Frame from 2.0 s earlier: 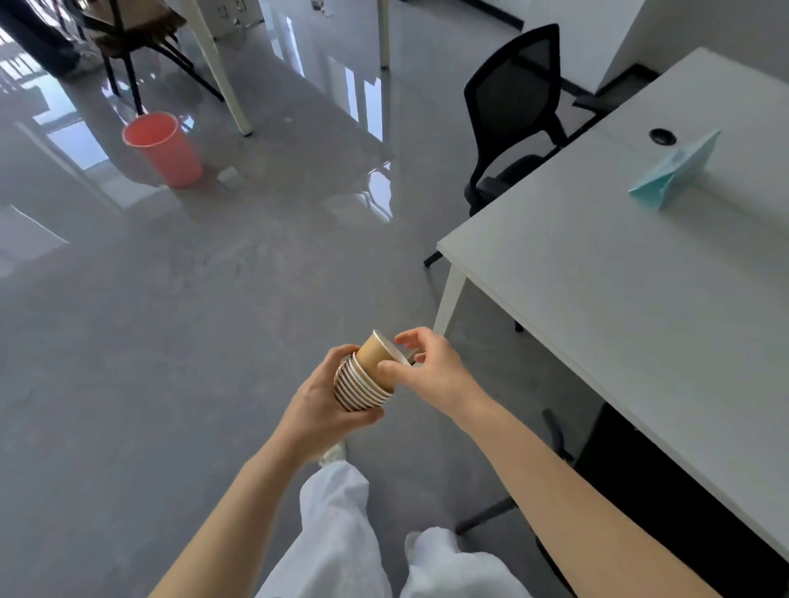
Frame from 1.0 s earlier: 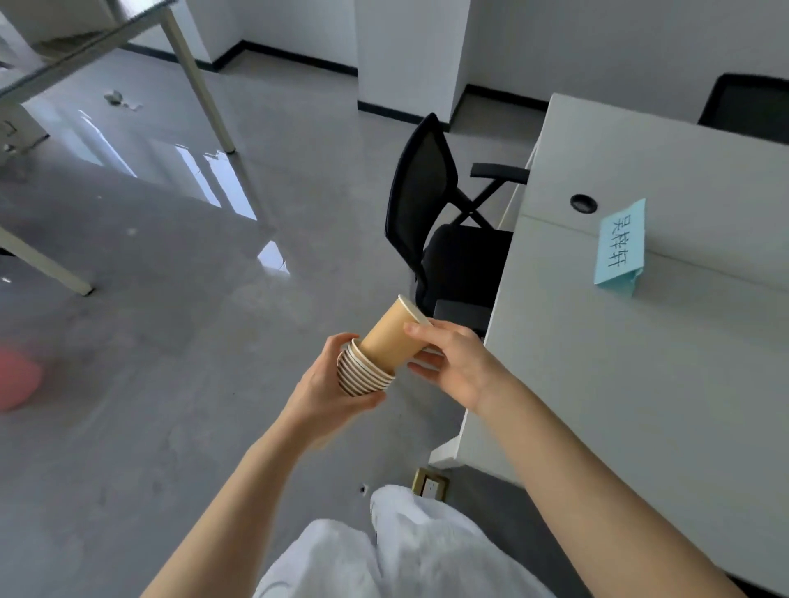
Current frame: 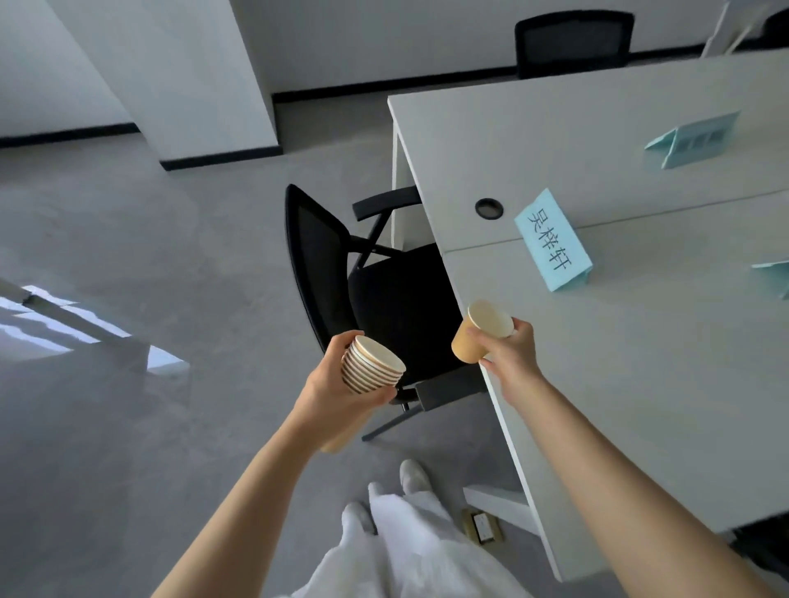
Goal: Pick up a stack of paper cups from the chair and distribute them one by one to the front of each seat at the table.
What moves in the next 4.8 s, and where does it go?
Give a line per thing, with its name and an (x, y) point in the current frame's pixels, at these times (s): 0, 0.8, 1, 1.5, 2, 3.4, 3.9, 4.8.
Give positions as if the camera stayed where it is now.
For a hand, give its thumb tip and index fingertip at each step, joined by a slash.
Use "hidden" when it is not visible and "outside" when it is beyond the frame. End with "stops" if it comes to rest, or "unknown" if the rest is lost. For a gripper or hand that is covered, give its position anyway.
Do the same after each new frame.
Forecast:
stack of brown paper cups: (364, 376) (402, 293) (395, 288) (271, 299) (128, 318) (185, 52) (270, 12) outside
brown paper cup: (482, 330) (509, 277) (508, 278) (508, 278) (508, 278) hidden hidden hidden
left hand: (392, 391)/(366, 336) (428, 299)/(399, 264) (420, 293)/(391, 258) (295, 306)/(269, 269) (154, 331)/(132, 287) (191, 63)/(196, 41) (268, 23)/(281, 7) outside
right hand: (466, 328)/(492, 317) (490, 280)/(534, 274) (488, 312)/(518, 310) (318, 270)/(309, 263) (132, 306)/(130, 314) (191, 39)/(193, 45) outside/(277, 5) outside

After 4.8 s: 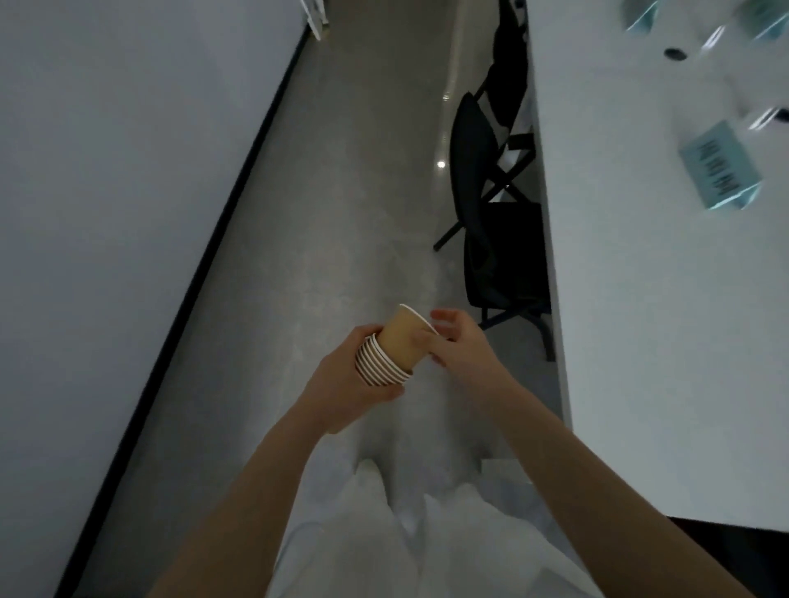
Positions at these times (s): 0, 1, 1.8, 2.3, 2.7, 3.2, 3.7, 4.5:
stack of brown paper cups: (380, 364) (530, 172) (515, 153) (460, 117) (387, 77) (380, 42) outside outside
brown paper cup: (407, 335) (617, 202) (618, 203) (618, 203) (618, 203) (618, 203) hidden hidden
brown paper cup: hidden hidden hidden hidden hidden (393, 49) (437, 2) outside
left hand: (401, 393)/(389, 332) (546, 188)/(539, 153) (529, 166)/(523, 135) (475, 130)/(462, 102) (400, 88)/(400, 65) (387, 52)/(390, 36) outside outside
right hand: (412, 332)/(428, 314) (610, 185)/(649, 196) (582, 201)/(601, 227) (483, 105)/(476, 104) (399, 72)/(395, 72) (389, 35)/(394, 31) outside outside

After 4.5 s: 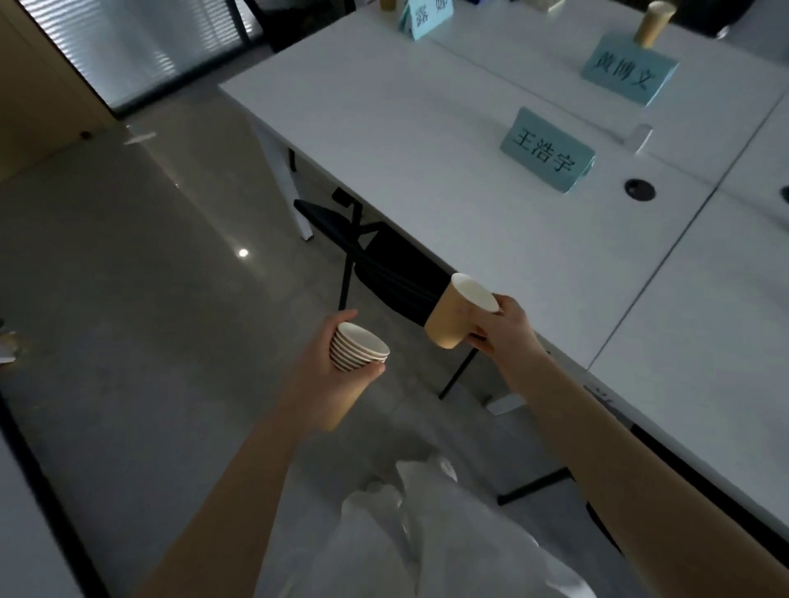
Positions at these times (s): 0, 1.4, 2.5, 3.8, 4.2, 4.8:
stack of brown paper cups: (354, 359) (377, 184) (151, 133) outside outside outside
brown paper cup: (460, 311) (498, 217) (498, 217) hidden hidden hidden
left hand: (384, 368)/(358, 316) (398, 192)/(380, 159) (166, 142)/(160, 119) outside outside outside
right hand: (459, 306)/(475, 299) (457, 235)/(463, 238) (154, 121)/(159, 120) outside outside outside

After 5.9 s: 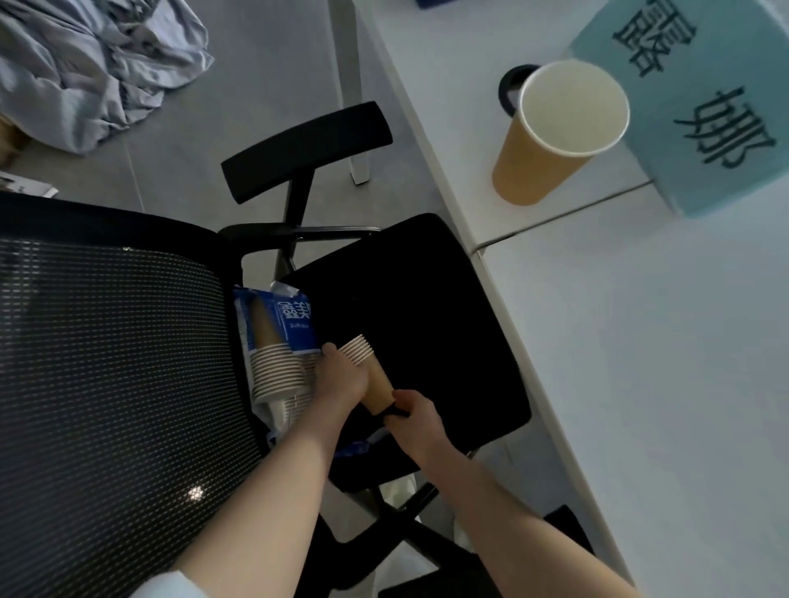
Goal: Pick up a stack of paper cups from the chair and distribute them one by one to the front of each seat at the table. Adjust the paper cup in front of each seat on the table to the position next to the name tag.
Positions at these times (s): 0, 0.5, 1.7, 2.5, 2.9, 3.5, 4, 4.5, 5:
stack of brown paper cups: (367, 374) (351, 359) (359, 375) (359, 375) (359, 375) (359, 375) (359, 375) (359, 375) hidden
brown paper cup: (558, 129) (558, 129) (543, 134) outside outside (765, 220) (765, 220) (765, 220) hidden
left hand: (361, 364)/(335, 346) (395, 393)/(383, 369) (651, 364)/(590, 289) (651, 353)/(603, 272) (656, 351)/(605, 272) (770, 407)/(722, 315) outside outside outside
right hand: (391, 419)/(399, 392) (481, 476)/(464, 450) (552, 172)/(587, 99) outside outside outside outside unknown

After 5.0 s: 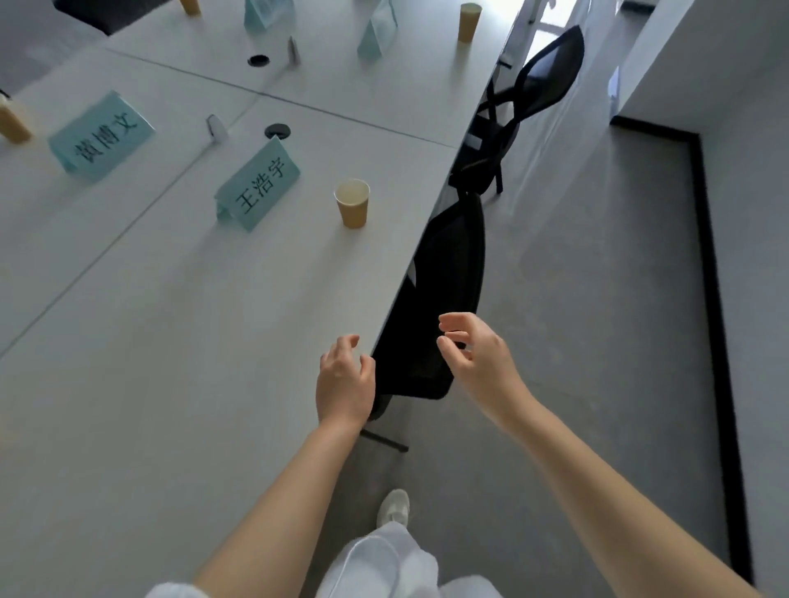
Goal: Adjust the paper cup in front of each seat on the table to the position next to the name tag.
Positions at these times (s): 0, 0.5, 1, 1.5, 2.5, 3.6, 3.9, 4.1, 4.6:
brown paper cup: (353, 203) (353, 203) (353, 203) (353, 207) (300, 146) (288, 156) stops
left hand: (360, 354)/(354, 339) (382, 280)/(368, 273) (368, 247)/(335, 243) (375, 242)/(336, 252) (342, 218)/(314, 235) (370, 209)/(340, 214) (459, 139)/(442, 136) (512, 111)/(499, 108) (562, 80)/(552, 77)
right hand: (443, 335)/(439, 319) (440, 225)/(434, 216) (387, 205)/(381, 170) (360, 215)/(345, 183) (302, 146)/(299, 121) (432, 156)/(425, 149) (502, 121)/(495, 113) (552, 97)/(545, 91) (608, 46)/(601, 40)

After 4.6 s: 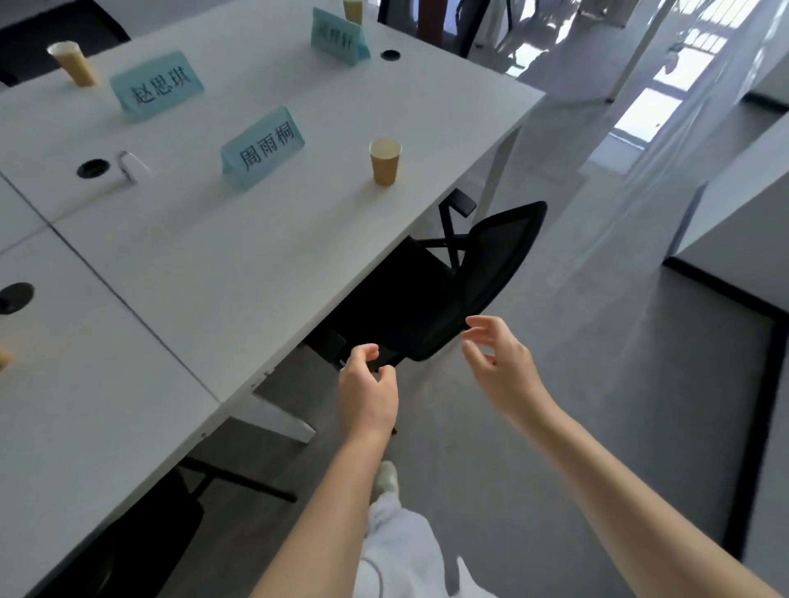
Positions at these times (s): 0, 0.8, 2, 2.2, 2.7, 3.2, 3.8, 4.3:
brown paper cup: (385, 162) (385, 162) (382, 160) (376, 149) (320, 113) (306, 119) (307, 127) (307, 127)
left hand: (382, 367)/(377, 346) (400, 231)/(387, 226) (360, 208)/(334, 203) (360, 197)/(334, 192) (341, 184)/(311, 186) (341, 186)/(313, 185) (340, 184)/(314, 185) (471, 161)/(446, 161)
right hand: (468, 343)/(466, 321) (458, 189)/(455, 176) (387, 163)/(378, 134) (379, 154)/(374, 126) (319, 115)/(323, 89) (306, 124)/(314, 118) (374, 145)/(366, 137) (502, 118)/(490, 117)

